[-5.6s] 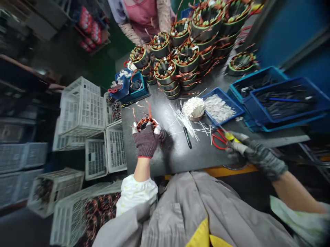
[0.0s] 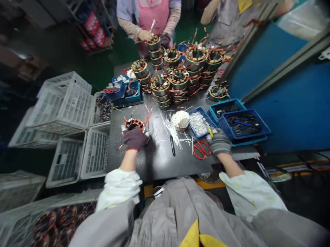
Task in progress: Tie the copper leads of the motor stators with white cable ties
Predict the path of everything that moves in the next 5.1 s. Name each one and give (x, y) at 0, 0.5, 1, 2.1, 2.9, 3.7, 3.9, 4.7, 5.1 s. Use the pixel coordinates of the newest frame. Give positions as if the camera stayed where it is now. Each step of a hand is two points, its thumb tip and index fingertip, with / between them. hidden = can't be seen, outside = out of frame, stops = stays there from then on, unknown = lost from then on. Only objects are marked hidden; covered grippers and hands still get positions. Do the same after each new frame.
copper-wound motor stator: (135, 128) (136, 139) (137, 144) (136, 146) (138, 142) (142, 140) (143, 141) (141, 144) (141, 144)
left hand: (149, 132)/(142, 135) (142, 150)/(139, 146) (138, 155)/(142, 148) (132, 144)/(130, 136) (147, 135)/(148, 128) (139, 133)/(138, 128) (138, 132)/(137, 129) (137, 137)/(140, 133) (140, 138)/(140, 136)
right hand: (209, 137)/(210, 131) (185, 130)/(184, 126) (147, 142)/(144, 142) (133, 140)/(137, 140) (170, 128)/(173, 127) (227, 116)/(230, 116) (217, 112)/(221, 113) (206, 112)/(205, 112) (158, 136)/(156, 136)

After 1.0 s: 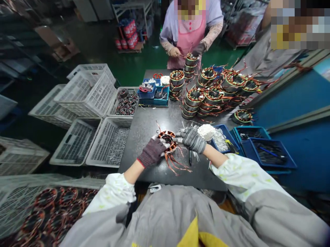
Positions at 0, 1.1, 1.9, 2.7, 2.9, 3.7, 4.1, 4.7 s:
copper-wound motor stator: (167, 141) (165, 143) (171, 139) (174, 139) (175, 140) (173, 142) stops
left hand: (166, 152)/(170, 147) (162, 140)/(162, 132) (182, 135)/(182, 130) (174, 131)/(171, 127) (173, 130)/(170, 127) (171, 135)/(172, 131) (170, 137)/(171, 135) (171, 136)/(171, 134)
right hand: (177, 142)/(173, 142) (164, 136)/(166, 137) (200, 135)/(201, 135) (256, 139)/(257, 140) (242, 133)/(246, 134) (236, 130)/(234, 129) (190, 139)/(186, 138) (189, 139)/(183, 137)

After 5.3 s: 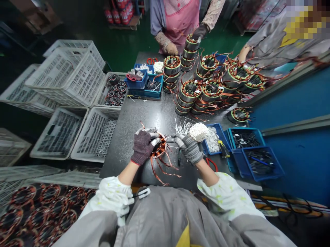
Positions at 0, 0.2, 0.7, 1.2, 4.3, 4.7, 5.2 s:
copper-wound motor stator: (157, 145) (157, 144) (158, 143) (158, 144) (133, 147) hidden hidden
copper-wound motor stator: hidden hidden hidden hidden (156, 145) (135, 147) (131, 147)
left hand: (157, 139)/(158, 136) (157, 138)/(157, 136) (157, 138)/(157, 136) (157, 138)/(156, 136) (166, 154)/(163, 142) (146, 153)/(141, 142) (164, 150)/(161, 144)
right hand: (176, 139)/(170, 136) (174, 136)/(170, 135) (164, 134)/(161, 137) (167, 132)/(163, 135) (176, 130)/(170, 132) (181, 142)/(177, 141) (170, 146)/(164, 143)

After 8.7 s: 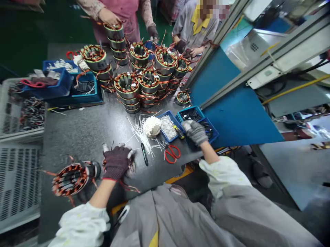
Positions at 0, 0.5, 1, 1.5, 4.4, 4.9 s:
copper-wound motor stator: (119, 163) (120, 164) (121, 165) (121, 165) (60, 152) (60, 152)
left hand: (131, 153)/(131, 152) (117, 159)/(117, 152) (118, 159)/(119, 155) (119, 159)/(119, 156) (103, 183)/(94, 175) (126, 164)/(126, 160)
right hand: (182, 126)/(180, 126) (179, 119)/(185, 120) (149, 145)/(150, 146) (129, 152)/(131, 153) unknown

